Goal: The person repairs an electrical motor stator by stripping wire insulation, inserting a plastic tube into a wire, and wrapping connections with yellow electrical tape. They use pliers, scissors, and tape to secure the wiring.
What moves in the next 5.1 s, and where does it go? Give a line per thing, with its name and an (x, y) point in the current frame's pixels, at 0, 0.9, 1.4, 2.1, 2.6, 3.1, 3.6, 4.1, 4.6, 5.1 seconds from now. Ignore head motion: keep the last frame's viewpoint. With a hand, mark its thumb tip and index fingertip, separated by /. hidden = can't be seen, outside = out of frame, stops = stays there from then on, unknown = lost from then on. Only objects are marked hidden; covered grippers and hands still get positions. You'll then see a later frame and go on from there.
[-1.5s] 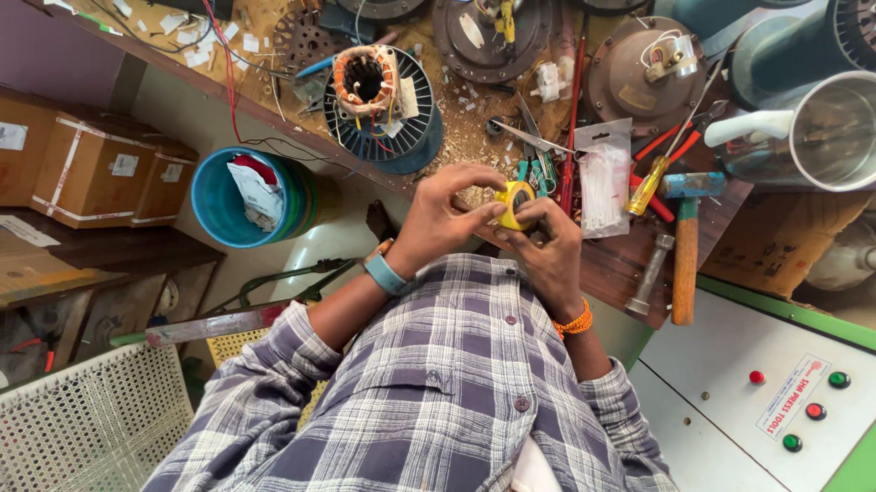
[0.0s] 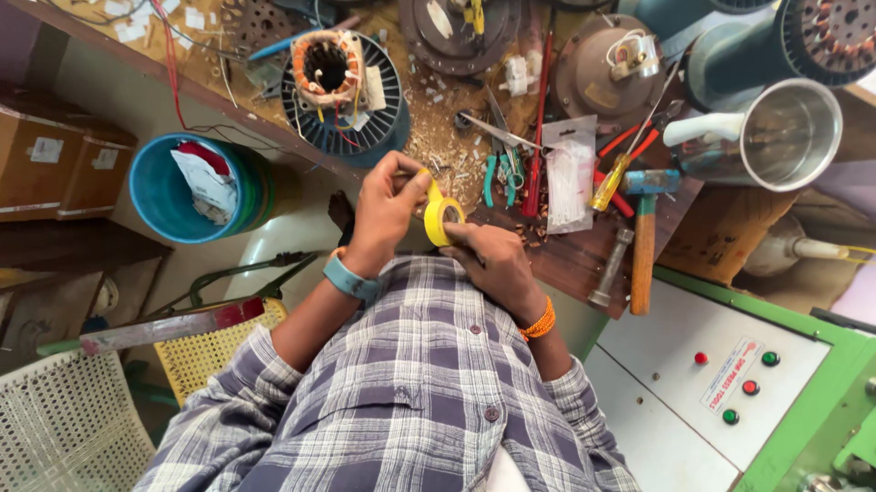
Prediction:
yellow electrical tape roll: (443, 221) (447, 236) (448, 243) (454, 223) (444, 198) (428, 209) (428, 206) (430, 205) (429, 200) (433, 195)
metal scissors: (509, 139) (509, 139) (509, 139) (509, 139) (509, 139) (501, 138) (553, 130) (496, 224) (493, 207) (494, 208)
left hand: (431, 177)/(429, 177) (452, 203)/(468, 221) (445, 221)/(446, 215) (435, 201)/(438, 200) (439, 176)/(436, 176) (430, 186)/(428, 186) (435, 185)/(425, 185) (445, 189)/(436, 183) (452, 190)/(445, 176) (460, 178)/(453, 165)
right hand: (450, 249)/(450, 225) (469, 257)/(452, 241) (467, 267)/(456, 248) (464, 254)/(457, 232) (519, 189)/(527, 164) (510, 173)/(525, 139) (557, 168)/(573, 144) (514, 269)/(517, 222) (524, 241)/(522, 203) (521, 252)/(518, 201)

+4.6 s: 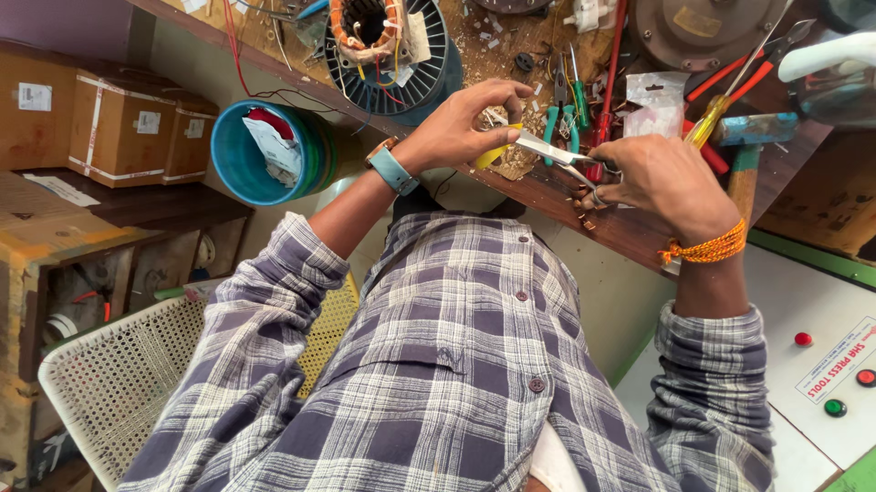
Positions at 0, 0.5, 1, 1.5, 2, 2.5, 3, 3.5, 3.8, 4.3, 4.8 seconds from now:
yellow electrical tape roll: (491, 152) (495, 146) (502, 144) (501, 134) (503, 136) (525, 131) (509, 115) (457, 92) stops
metal scissors: (564, 159) (564, 160) (566, 155) (587, 152) (598, 100) (577, 95) stops
small piece of yellow tape: hidden hidden hidden (525, 97) (519, 88) (543, 101) (592, 97) (559, 154) (456, 138) (380, 137) (398, 127)
left hand: (517, 139)/(509, 123) (527, 125)/(519, 111) (530, 131)/(518, 113) (526, 101)/(524, 87) (513, 96)/(510, 80) (550, 102)/(532, 34) (541, 118)/(526, 47) (499, 181)/(518, 149) (360, 120)/(358, 106) (251, 89)/(264, 92) (263, 114)/(270, 104)
right hand: (598, 197)/(598, 154) (594, 209)/(594, 151) (597, 201)/(597, 159) (609, 195)/(614, 165) (608, 142)/(620, 124) (553, 102)/(546, 101) (600, 100)/(593, 99) (565, 162)/(563, 159) (463, 140)/(460, 138) (391, 145)/(390, 139) (405, 132)/(403, 131)

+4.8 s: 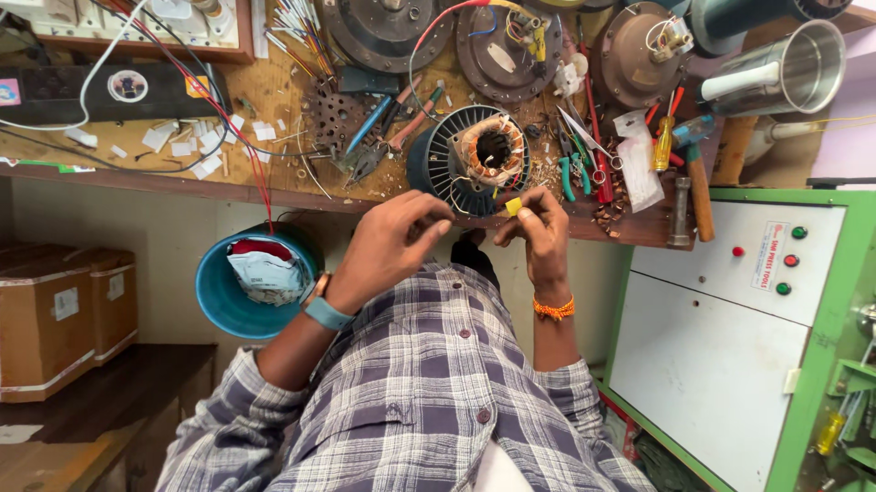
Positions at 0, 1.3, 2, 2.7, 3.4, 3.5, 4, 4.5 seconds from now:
small piece of yellow tape: (513, 206) (556, 175) (555, 161) (520, 233) (526, 126) (536, 126) (580, 182) (619, 167)
red stator lead wire: hidden (564, 158) (552, 149) (523, 168) (516, 167) (516, 167) (537, 175) hidden
left hand: (446, 227)/(445, 216) (530, 147)/(524, 138) (523, 171)/(512, 146) (507, 186)/(514, 192) (494, 194)/(487, 186) (496, 197)/(487, 189) (498, 195)/(481, 187) (542, 144)/(541, 128)
right hand: (523, 209)/(518, 208) (568, 171)/(558, 171) (568, 158)/(559, 158) (536, 231)/(533, 219) (540, 126)/(547, 117) (542, 120)/(549, 107) (588, 169)/(555, 145) (621, 157)/(588, 164)

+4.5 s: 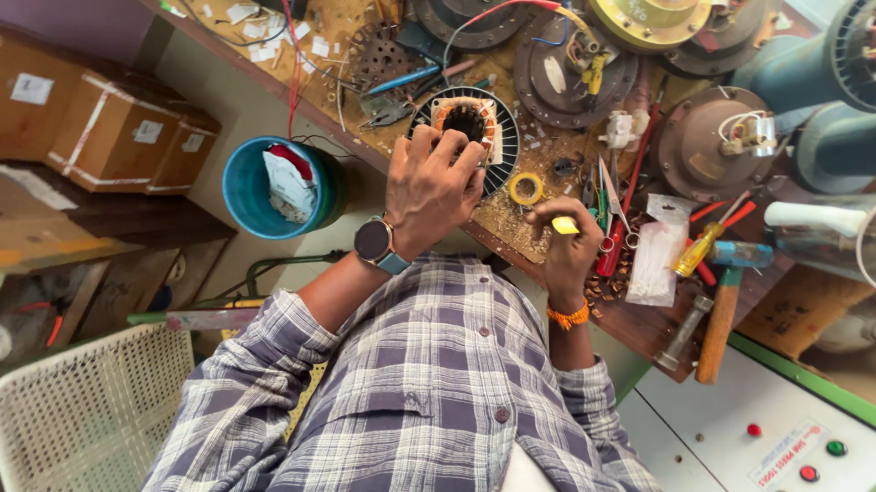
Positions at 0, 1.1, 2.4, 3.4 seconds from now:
small piece of yellow tape: (564, 225) (644, 230) hidden hidden
left hand: (480, 168)/(479, 151) (472, 157)/(469, 138) (457, 162)/(441, 154) (460, 160)/(451, 154)
right hand: (564, 215)/(541, 211) (654, 230)/(623, 227) (472, 155)/(466, 141) (489, 148)/(491, 141)

